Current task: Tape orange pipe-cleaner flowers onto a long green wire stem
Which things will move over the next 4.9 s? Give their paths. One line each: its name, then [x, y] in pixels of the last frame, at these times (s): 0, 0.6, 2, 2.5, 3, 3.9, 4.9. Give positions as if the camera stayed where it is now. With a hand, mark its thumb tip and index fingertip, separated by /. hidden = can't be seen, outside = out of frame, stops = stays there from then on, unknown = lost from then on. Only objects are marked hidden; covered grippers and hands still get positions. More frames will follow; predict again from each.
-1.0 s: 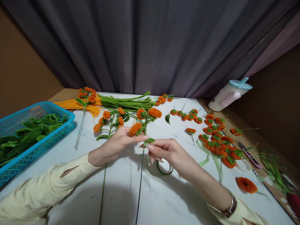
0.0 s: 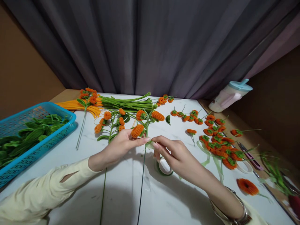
small green pipe-cleaner leaf: [150, 142] [150, 142] [155, 138] hidden hidden hidden hidden
strip of green floral tape: [149, 146] [151, 147] [158, 149] [151, 147] [150, 152] [153, 158] [153, 159]
left hand: [150, 138]/[146, 141] [151, 138]/[148, 140] [149, 137]/[147, 139] [148, 138]/[144, 139] [149, 142]/[141, 144] [151, 140]/[153, 148] [152, 143]/[156, 146]
right hand: [154, 143]/[152, 152] [154, 143]/[151, 149] [161, 140]/[159, 146] [156, 136]/[151, 138] [148, 148]/[151, 155] [148, 148]/[144, 152] [146, 150]/[146, 158]

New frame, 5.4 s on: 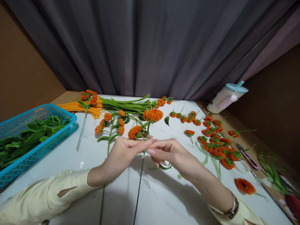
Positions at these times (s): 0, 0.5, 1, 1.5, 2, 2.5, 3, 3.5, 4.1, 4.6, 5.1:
small green pipe-cleaner leaf: hidden hidden hidden hidden hidden hidden [156, 140] [152, 139] [150, 141] stops
strip of green floral tape: [155, 166] [155, 167] [155, 166] [156, 165] [156, 152] [152, 153] [150, 153] [152, 152] [149, 151] stops
left hand: [153, 142]/[161, 154] [153, 142]/[158, 145] [149, 142]/[156, 144] [151, 145]/[154, 142] [146, 145]/[150, 140] [147, 142]/[150, 142] [147, 144]/[151, 142] [147, 142]/[146, 148] [149, 143]/[146, 148] [148, 141]/[140, 149] [148, 142]/[147, 146]
right hand: [148, 150]/[142, 154] [149, 152]/[145, 155] [149, 153]/[144, 156] [149, 153]/[145, 157] [157, 139]/[155, 143] [150, 146]/[150, 151] [160, 138]/[154, 137] [156, 140]/[152, 139] [159, 142]/[147, 142] [157, 145]/[151, 144] [154, 145]/[147, 146]

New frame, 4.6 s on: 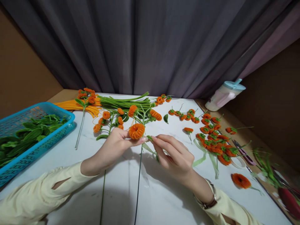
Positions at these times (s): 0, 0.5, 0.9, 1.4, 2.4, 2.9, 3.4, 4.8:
small green pipe-cleaner leaf: [150, 138] [148, 138] [148, 139] [148, 140] [147, 143] [148, 142] [149, 141] [150, 147]
strip of green floral tape: [149, 148] [148, 150] [147, 148] [146, 150] [148, 148] [147, 147] [148, 148] [147, 154]
left hand: [147, 138]/[140, 147] [147, 139]/[146, 144] [146, 138]/[144, 143] [147, 140]/[134, 145] [147, 143]/[140, 148] [147, 140]/[143, 145] [146, 141]/[146, 142] [148, 144]/[139, 151]
right hand: [156, 143]/[150, 141] [153, 142]/[147, 143] [153, 141]/[148, 144] [146, 152]/[150, 140] [148, 143]/[149, 145] [148, 143]/[148, 145] [147, 143]/[149, 137] [149, 149]/[151, 148]

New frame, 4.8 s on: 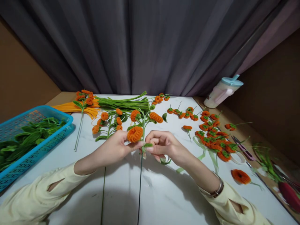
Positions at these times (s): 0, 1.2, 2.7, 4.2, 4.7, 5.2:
strip of green floral tape: [144, 153] [163, 163] hidden [149, 158] [157, 162] [161, 162]
left hand: [145, 143]/[136, 150] [148, 150]/[141, 149] [146, 137]/[137, 151] [148, 141]/[137, 152] [149, 141]/[137, 153] [148, 143]/[141, 152]
right hand: [146, 148]/[149, 147] [143, 147]/[148, 149] [139, 148]/[142, 157] [147, 149]/[148, 159] [147, 148]/[154, 160] [141, 147]/[149, 159]

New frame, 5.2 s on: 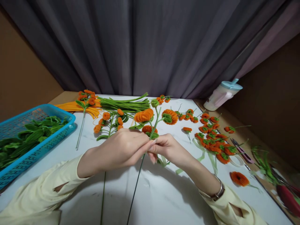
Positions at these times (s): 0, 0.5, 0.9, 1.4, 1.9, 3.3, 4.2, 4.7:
green wire stem with orange flowers: [150, 139] [152, 140] [153, 142] [157, 141] [154, 137] stops
small green pipe-cleaner leaf: hidden [157, 138] [160, 142] [164, 143] [152, 135] [160, 149] [162, 145] [159, 145]
strip of green floral tape: [162, 161] [159, 165] hidden hidden hidden [155, 159] [157, 159] [157, 162]
left hand: [151, 143]/[143, 152] [151, 145]/[139, 154] [155, 148]/[145, 157] [160, 149]/[148, 158] [155, 138]/[151, 149] [159, 143]/[164, 144] [152, 141]/[150, 145] [150, 143]/[154, 149]
right hand: [144, 147]/[151, 159] [147, 153]/[143, 162] [150, 158]/[143, 166] [150, 163]/[149, 177] [150, 158]/[156, 165] [155, 149]/[148, 153] [155, 149]/[152, 156] [152, 150]/[153, 159]

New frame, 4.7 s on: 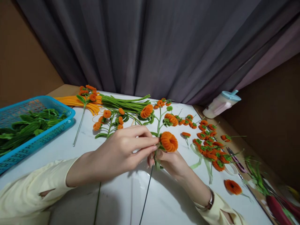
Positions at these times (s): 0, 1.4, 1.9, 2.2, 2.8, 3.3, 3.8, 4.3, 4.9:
green wire stem with orange flowers: [157, 141] [161, 134] [160, 132] [159, 130] [155, 133] [155, 136] [151, 136] stops
small green pipe-cleaner leaf: [162, 148] hidden hidden hidden [158, 142] [161, 142] [155, 139] [153, 139] hidden
strip of green floral tape: [158, 165] hidden hidden hidden hidden [157, 160] [162, 163] [164, 166] hidden
left hand: [154, 145]/[156, 152] [106, 129]/[107, 122] [106, 131]/[110, 123] [107, 131]/[108, 124] [107, 132]/[110, 126] [109, 134]/[112, 133] [146, 149]/[146, 152] [154, 142]/[150, 158] [152, 139]/[146, 153]
right hand: [154, 152]/[153, 162] [147, 145]/[142, 140] unknown

